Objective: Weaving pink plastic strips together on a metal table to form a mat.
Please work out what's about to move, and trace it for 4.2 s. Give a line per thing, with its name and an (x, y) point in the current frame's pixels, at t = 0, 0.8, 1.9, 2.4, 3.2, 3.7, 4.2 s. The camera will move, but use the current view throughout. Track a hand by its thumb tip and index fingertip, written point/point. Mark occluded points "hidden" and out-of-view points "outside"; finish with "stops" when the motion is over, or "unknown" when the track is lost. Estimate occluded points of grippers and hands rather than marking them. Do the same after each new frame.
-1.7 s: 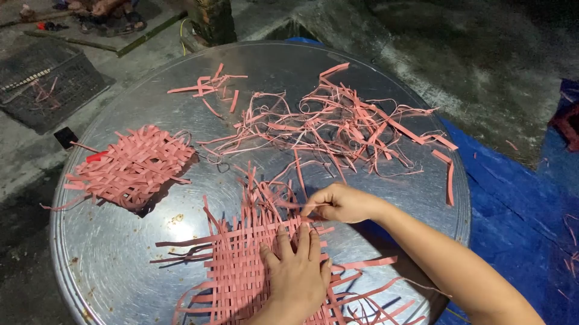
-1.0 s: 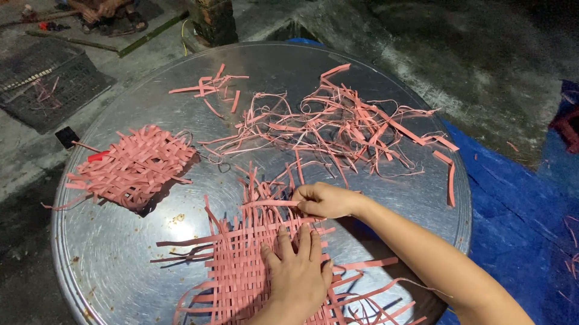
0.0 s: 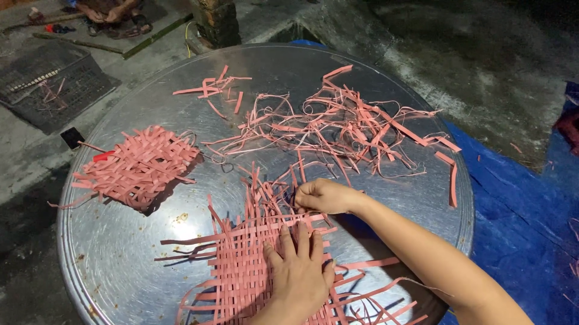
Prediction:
pink plastic weaving strip: (276, 222) (274, 224) (272, 225) (273, 223) (272, 224) (270, 222) (264, 222)
right hand: (297, 200)/(306, 210) (309, 207)/(315, 212) (322, 208)/(326, 210) (317, 212)/(321, 213) (318, 214)/(325, 212) (318, 211)/(324, 211) (314, 218)/(324, 211)

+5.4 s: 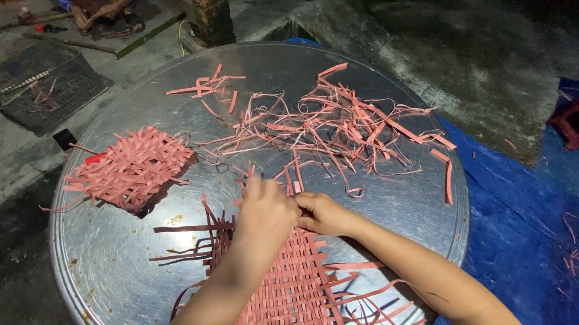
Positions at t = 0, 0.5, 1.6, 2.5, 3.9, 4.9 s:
left hand: (284, 201)/(283, 205) (298, 209)/(298, 212) (291, 206)/(291, 201) (298, 222)/(295, 219) (279, 223)/(280, 220) (280, 222)/(282, 217)
right hand: (293, 221)/(297, 217) (297, 212)/(297, 211) (302, 209)/(295, 207) (297, 210)/(296, 207) (305, 206)/(307, 207) (310, 216)/(307, 213)

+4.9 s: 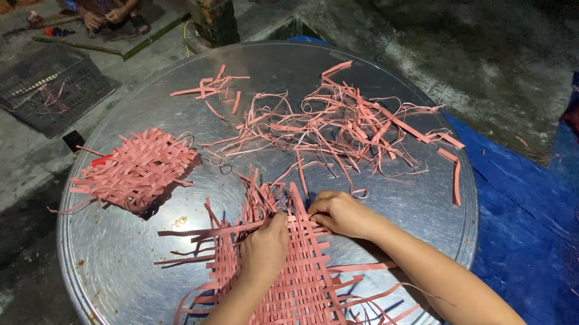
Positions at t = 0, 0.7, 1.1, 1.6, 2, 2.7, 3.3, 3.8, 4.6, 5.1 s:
pink plastic weaving strip: (256, 225) (254, 225) (258, 219) (256, 223) (255, 227) (242, 228) (241, 226) (240, 229) (254, 218) (252, 221)
left hand: (282, 225)/(285, 220) (282, 228)/(285, 209) (273, 223)/(277, 212) (280, 227)/(288, 226) (286, 217)/(281, 218) (287, 218)/(280, 218) (287, 227)/(285, 224) (281, 230)/(285, 216) (267, 223)/(272, 220) (269, 222)/(273, 219)
right hand: (312, 218)/(310, 215) (290, 220)/(282, 216) (292, 216)/(286, 215) (291, 216)/(293, 216) (294, 216)/(287, 210) (292, 217)/(288, 215) (293, 219)/(297, 219) (290, 219)/(283, 218) (296, 212)/(290, 205) (295, 248)/(304, 219)

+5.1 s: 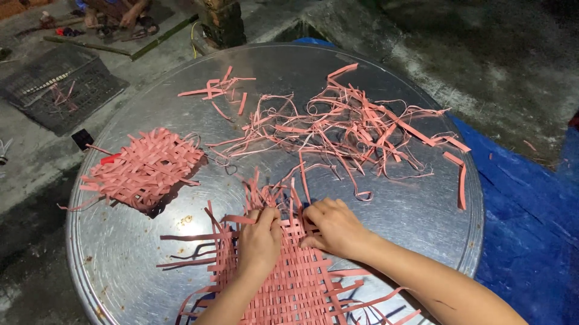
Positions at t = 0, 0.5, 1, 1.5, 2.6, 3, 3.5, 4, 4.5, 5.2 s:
pink plastic weaving strip: (258, 221) (249, 226) (248, 234) stops
left hand: (274, 222)/(278, 219) (274, 225)/(276, 225) (274, 228)/(275, 226) (273, 231)/(273, 231) (266, 242)/(278, 234) (276, 225)/(274, 221) (273, 224)/(273, 228) (268, 221)/(266, 222) (267, 227)/(279, 226) (276, 223)/(272, 222)
right hand: (299, 248)/(309, 220) (302, 249)/(305, 224) (306, 250)/(311, 224) (290, 228)/(287, 226) stops

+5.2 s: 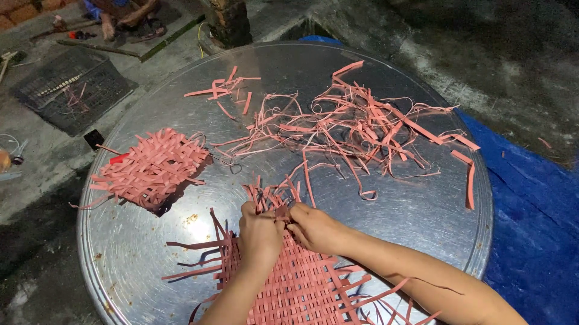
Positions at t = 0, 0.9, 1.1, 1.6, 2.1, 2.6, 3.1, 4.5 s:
pink plastic weaving strip: (249, 235) (251, 223) (256, 192) (256, 197) (248, 210) (240, 224) (241, 224) (240, 229)
left hand: (279, 222)/(275, 221) (282, 227)/(278, 218) (282, 227)/(274, 219) (283, 226)/(279, 224) (285, 233)/(282, 237) (276, 231)/(284, 225) (268, 224)/(267, 223) (264, 231)/(266, 225)
right hand: (290, 226)/(291, 222) (287, 225)/(277, 221) (286, 224)/(279, 220) (289, 223)/(284, 219) (291, 222)/(283, 218) (292, 223)/(288, 225) (292, 226)/(293, 224) (278, 232)/(269, 227)

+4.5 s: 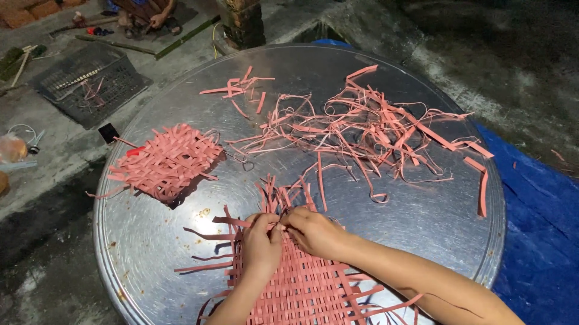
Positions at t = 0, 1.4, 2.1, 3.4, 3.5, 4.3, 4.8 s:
pink plastic weaving strip: (252, 224) (253, 235) stops
left hand: (275, 227)/(278, 222) (274, 240)/(267, 253) (269, 226)/(272, 185) (284, 221)/(282, 217) (283, 224)/(281, 221) stops
right hand: (291, 229)/(281, 224) (294, 225)/(293, 224) stops

